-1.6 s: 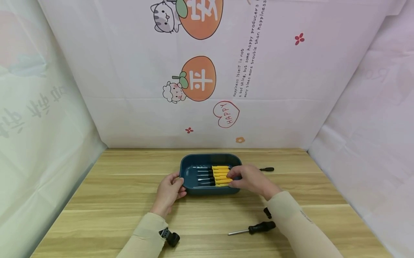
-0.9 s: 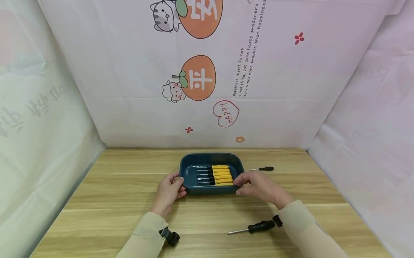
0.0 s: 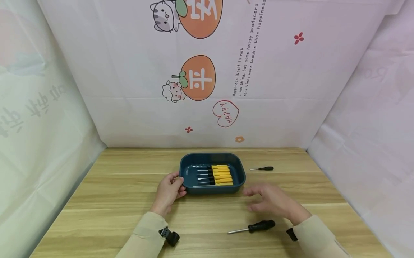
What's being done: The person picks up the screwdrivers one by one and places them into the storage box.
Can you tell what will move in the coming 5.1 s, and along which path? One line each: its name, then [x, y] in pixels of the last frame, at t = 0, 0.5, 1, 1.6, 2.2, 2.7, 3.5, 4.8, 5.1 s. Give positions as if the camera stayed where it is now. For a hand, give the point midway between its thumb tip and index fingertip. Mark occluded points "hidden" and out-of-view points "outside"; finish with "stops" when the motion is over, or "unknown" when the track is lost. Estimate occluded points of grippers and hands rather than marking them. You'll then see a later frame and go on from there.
large black-handled screwdriver: [254, 228] [254, 228] [254, 228] [254, 228] [253, 228] [253, 228] [252, 226] [236, 194] [230, 185]
right hand: [249, 202] [254, 209] [257, 215] [259, 223] [262, 229] [263, 230] [261, 228] [246, 197] [240, 188]

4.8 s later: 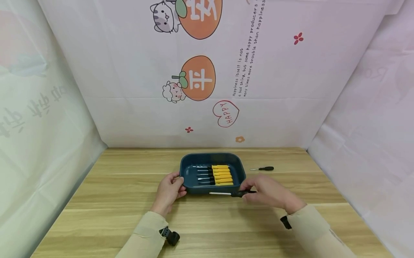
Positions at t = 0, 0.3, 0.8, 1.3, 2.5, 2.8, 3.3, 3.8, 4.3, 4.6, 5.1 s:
large black-handled screwdriver: [235, 193] [230, 185] [224, 179] [222, 178] [219, 184] [219, 185] hidden hidden hidden hidden hidden
right hand: [246, 196] [240, 188] [235, 181] [231, 179] [228, 184] stops

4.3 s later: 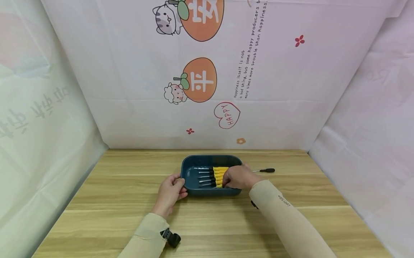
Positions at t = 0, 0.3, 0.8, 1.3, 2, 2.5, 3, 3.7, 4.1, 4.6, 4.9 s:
right hand: [229, 188] [229, 188] [228, 187] [228, 181] [237, 172] [244, 167] [255, 164] [266, 166] [268, 167] stops

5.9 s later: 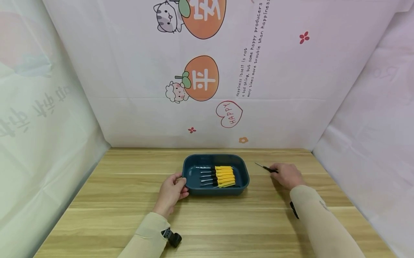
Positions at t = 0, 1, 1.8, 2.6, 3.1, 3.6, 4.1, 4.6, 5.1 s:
small black-handled screwdriver: [267, 168] [269, 171] [269, 172] [263, 163] [253, 158] [244, 157] [234, 157] [228, 158] [224, 160]
right hand: [274, 172] [277, 175] [279, 176] [271, 166] [262, 161] [253, 160] [243, 159] [238, 160] [233, 161]

